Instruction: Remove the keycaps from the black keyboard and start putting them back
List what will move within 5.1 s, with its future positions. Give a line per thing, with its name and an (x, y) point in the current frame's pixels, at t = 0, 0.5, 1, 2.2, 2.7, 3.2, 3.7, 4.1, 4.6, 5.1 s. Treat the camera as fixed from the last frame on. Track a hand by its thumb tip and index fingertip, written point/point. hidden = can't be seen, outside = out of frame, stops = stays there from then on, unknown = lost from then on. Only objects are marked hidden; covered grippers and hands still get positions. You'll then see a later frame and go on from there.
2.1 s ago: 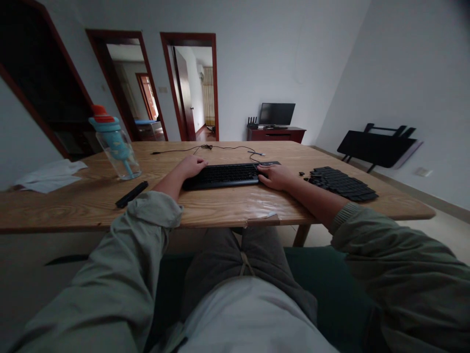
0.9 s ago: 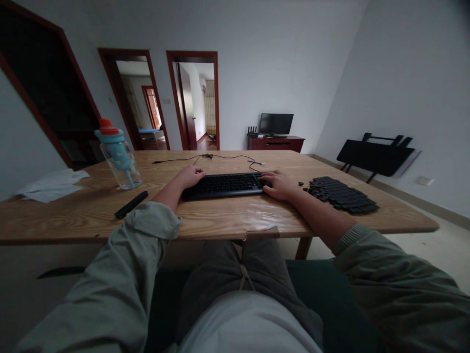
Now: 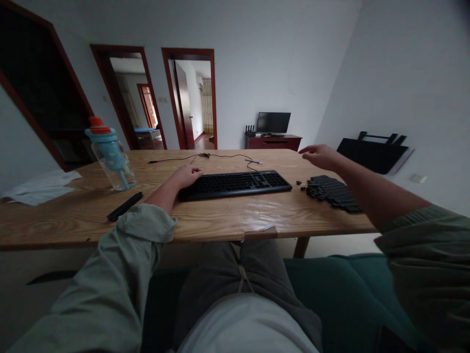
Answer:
long black keycap: hidden hidden (321, 176) (320, 175) (250, 165) (219, 182) (217, 190) stops
left hand: (203, 173)/(202, 176) (202, 174)/(202, 177) (203, 175)/(203, 178) (203, 174)/(203, 177) (216, 175)/(217, 171) (213, 187)/(215, 185) (210, 192)/(213, 191) (208, 193)/(213, 193) (208, 193)/(212, 193) (208, 195)/(210, 197)
right hand: (303, 158)/(299, 157) (330, 175)/(331, 179) (327, 175)/(326, 178) (326, 174)/(325, 172) (259, 166)/(256, 166) (225, 184)/(221, 183) (229, 191)/(223, 190) (230, 191)/(223, 191) (230, 191)/(224, 192) (232, 196)/(224, 193)

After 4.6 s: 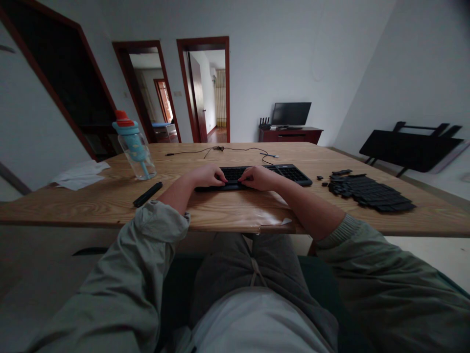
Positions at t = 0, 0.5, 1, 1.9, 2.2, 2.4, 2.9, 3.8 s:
left hand: (222, 185)/(227, 185) (222, 186)/(224, 189) (229, 190)/(232, 188) (190, 224)/(219, 209) (192, 222)/(219, 212) (214, 258)/(237, 256) (235, 273)/(245, 268) (234, 274)/(244, 269)
right hand: (245, 183)/(238, 184) (247, 188)/(238, 185) (244, 189)/(237, 184) (338, 227)/(312, 211) (334, 228)/(310, 214) (343, 213)/(327, 204) (370, 169)/(363, 171) (358, 172)/(359, 175)

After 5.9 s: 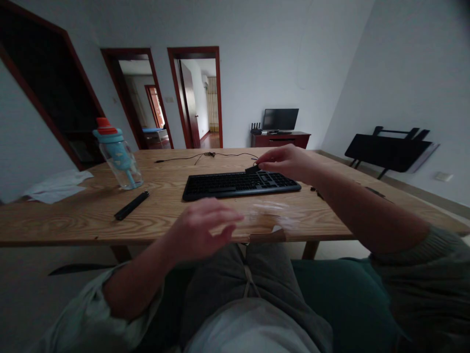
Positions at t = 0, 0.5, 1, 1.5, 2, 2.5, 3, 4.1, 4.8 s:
wide black keycap: (252, 170) (239, 171) (248, 166) (253, 176) (255, 183) stops
left hand: (231, 225)/(244, 219) (237, 179)/(240, 171) (248, 171)/(249, 165) (251, 183)/(253, 181) (250, 184)/(253, 183) (252, 184)/(255, 183) (252, 184)/(255, 184) (252, 184)/(255, 184) (249, 184)/(253, 184)
right hand: (257, 167)/(256, 166) (245, 172)/(243, 172) (252, 169)/(249, 165) (257, 182)/(252, 182) (262, 184)/(257, 183) stops

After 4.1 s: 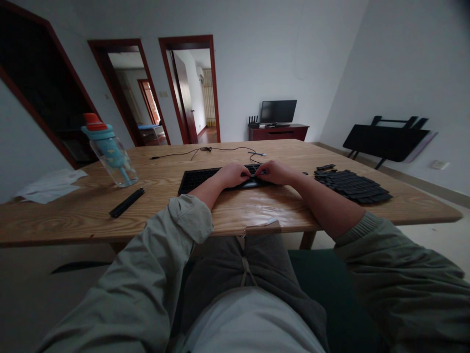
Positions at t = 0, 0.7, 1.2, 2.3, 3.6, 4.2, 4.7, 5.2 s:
right hand: (259, 177)/(255, 177) (261, 178)/(255, 177) (263, 179)/(257, 179) (258, 179)/(252, 177) (338, 160)/(332, 161) (336, 171)/(335, 173) (322, 170)/(322, 170) (316, 173)/(318, 173)

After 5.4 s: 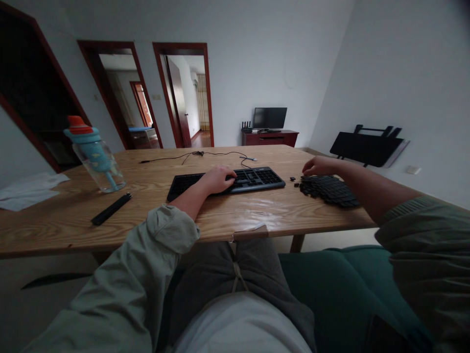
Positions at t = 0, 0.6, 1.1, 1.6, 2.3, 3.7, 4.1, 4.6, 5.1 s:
oblong black keycap: (303, 177) (303, 180) (293, 169) (250, 163) (237, 163) (265, 171) (267, 180) stops
left hand: (234, 180)/(237, 179) (235, 180)/(237, 179) (234, 180)/(238, 179) (243, 178)/(243, 158) (234, 168)/(236, 159) (265, 177)/(265, 175) (265, 182)/(266, 181) stops
right hand: (304, 175)/(304, 176) (300, 178)/(305, 178) (288, 165)/(294, 166) (248, 157)/(254, 156) (239, 167)/(241, 163) (265, 175)/(267, 176) (271, 182)/(267, 182) stops

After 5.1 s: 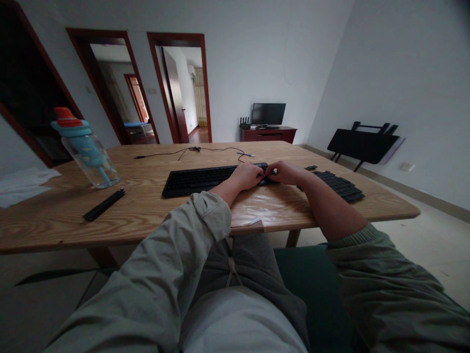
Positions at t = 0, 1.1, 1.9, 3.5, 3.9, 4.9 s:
small black keycap: hidden hidden hidden hidden (335, 176) (324, 159)
left hand: (262, 177)/(263, 178) (262, 178)/(263, 179) (260, 181)/(260, 182) (206, 156)/(211, 155) (206, 157)/(211, 155) (210, 157)/(215, 155)
right hand: (269, 179)/(266, 179) (271, 177)/(265, 178) (266, 179)/(265, 180) (328, 174)/(333, 177) (331, 174)/(342, 176) (322, 158)/(328, 158)

